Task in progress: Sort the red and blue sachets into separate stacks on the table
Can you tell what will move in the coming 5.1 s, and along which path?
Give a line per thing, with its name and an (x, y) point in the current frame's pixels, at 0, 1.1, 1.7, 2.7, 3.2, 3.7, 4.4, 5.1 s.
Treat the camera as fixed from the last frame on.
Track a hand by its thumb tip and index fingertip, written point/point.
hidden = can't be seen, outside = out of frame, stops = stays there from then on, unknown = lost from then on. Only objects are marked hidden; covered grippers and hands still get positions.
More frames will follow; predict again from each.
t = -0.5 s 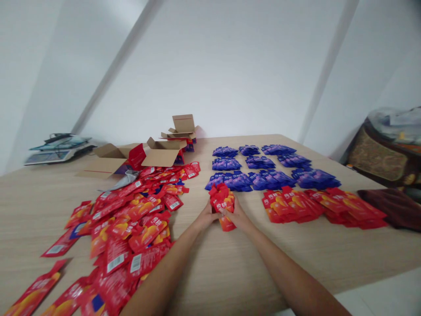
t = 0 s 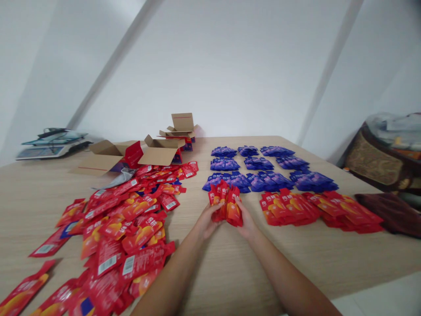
first bunch of red sachets: (225, 203) (221, 203) (222, 204) (221, 210) (221, 210) (219, 214) (222, 211) (246, 218)
left hand: (223, 204)/(225, 198) (219, 206)/(214, 197) (225, 209)/(217, 196) (225, 223)/(224, 206) (223, 219)/(216, 197) (216, 200)/(217, 196) (221, 204)/(213, 195) (238, 203)/(230, 196)
right hand: (233, 199)/(227, 196) (233, 199)/(227, 197) (233, 198)/(225, 198) (222, 214)/(228, 195) (222, 218)/(223, 198) (217, 222)/(227, 192) (223, 214)/(225, 199) (246, 203)/(251, 194)

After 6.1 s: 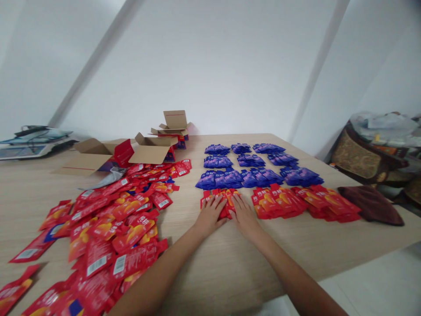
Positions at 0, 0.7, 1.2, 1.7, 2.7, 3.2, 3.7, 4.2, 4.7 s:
red sachet: hidden hidden hidden hidden (181, 182) (197, 210) (200, 227) (225, 210) (249, 201)
red sachet: hidden hidden hidden hidden (172, 193) (189, 229) (204, 249) (216, 238) (216, 238)
left hand: (230, 221)/(228, 202) (231, 221)/(226, 199) (230, 221)/(226, 200) (182, 194)/(179, 180) (178, 181)/(177, 188) (147, 178)/(149, 172) (158, 174)/(157, 176) (190, 198)/(191, 193) (195, 191)/(195, 190)
right hand: (232, 213)/(231, 198) (244, 217)/(237, 200) (238, 213)/(236, 199) (227, 217)/(224, 204) (192, 207)/(194, 196) (194, 217)/(196, 208) (207, 240)/(201, 225) (231, 220)/(228, 212) (257, 203)/(259, 202)

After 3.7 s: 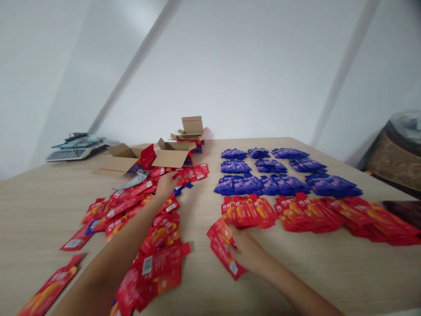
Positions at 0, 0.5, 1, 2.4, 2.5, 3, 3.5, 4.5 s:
red sachet: (222, 233) (248, 218) (276, 211) (210, 215) (210, 216) (223, 215) hidden hidden
red sachet: (228, 258) (240, 248) (240, 248) (233, 243) (233, 249) (235, 214) hidden hidden
red sachet: hidden (220, 202) (224, 197) (199, 205) (200, 206) (217, 203) hidden hidden
left hand: (180, 178)/(179, 180) (213, 203)/(213, 198) (217, 197)/(217, 196) (209, 208)/(212, 206) (209, 208)/(211, 206) (230, 206)/(229, 203) (235, 202)/(234, 199) (248, 232)/(239, 206)
right hand: (230, 248)/(223, 232) (256, 230)/(251, 221) (286, 214)/(287, 212) (242, 254)/(239, 244) (248, 260)/(240, 254) (242, 214)/(242, 219) (259, 205)/(258, 208) (256, 213)/(253, 203)

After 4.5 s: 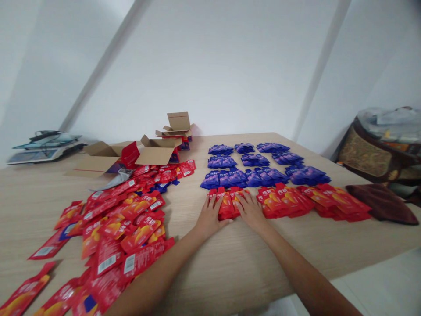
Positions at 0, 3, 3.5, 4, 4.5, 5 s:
blue sachet: hidden (161, 215) (167, 199) (163, 199) stops
second bunch of red sachets: hidden hidden hidden hidden (185, 182) (185, 199)
left hand: (230, 221)/(223, 199) (157, 189)/(159, 185) unknown
right hand: (238, 203)/(237, 195) (175, 216)/(177, 202) (177, 195)/(179, 195) (177, 197)/(176, 195) (193, 180)/(191, 174) (194, 202)/(195, 196)

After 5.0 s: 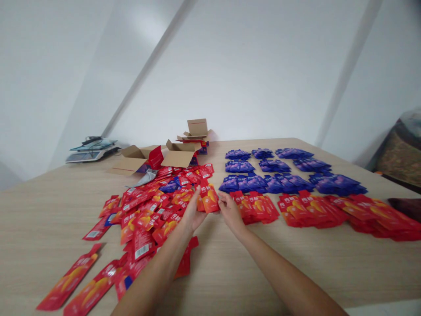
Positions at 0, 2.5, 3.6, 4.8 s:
second bunch of red sachets: (208, 197) (230, 208) (240, 200) (242, 205)
red sachet: hidden (184, 173) (216, 211) (223, 217)
left hand: (203, 190)/(210, 191) (187, 180)/(186, 176) (223, 203)/(221, 202) (228, 213)/(223, 224)
right hand: (217, 201)/(217, 196) (233, 211)/(231, 204) (246, 199)/(246, 194) (248, 203)/(249, 200)

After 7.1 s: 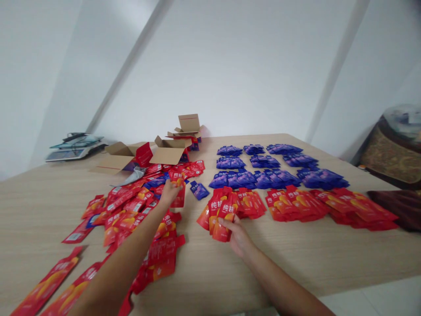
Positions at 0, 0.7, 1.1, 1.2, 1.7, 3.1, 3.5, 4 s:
second bunch of red sachets: (221, 213) (232, 226) (229, 229) (227, 218) (218, 205) (220, 207) (220, 241) (238, 248)
left hand: (184, 187)/(180, 184) (236, 248)/(227, 215) (234, 232)/(225, 209) (228, 220)/(223, 204) (213, 208)/(220, 204) (224, 218)/(219, 200) (225, 260)/(222, 235) (239, 247)/(232, 231)
right hand: (220, 220)/(222, 210) (232, 241)/(236, 216) (227, 236)/(231, 216) (225, 226)/(228, 208) (225, 197)/(226, 194) (228, 203)/(232, 191) (220, 258)/(219, 229) (240, 240)/(241, 227)

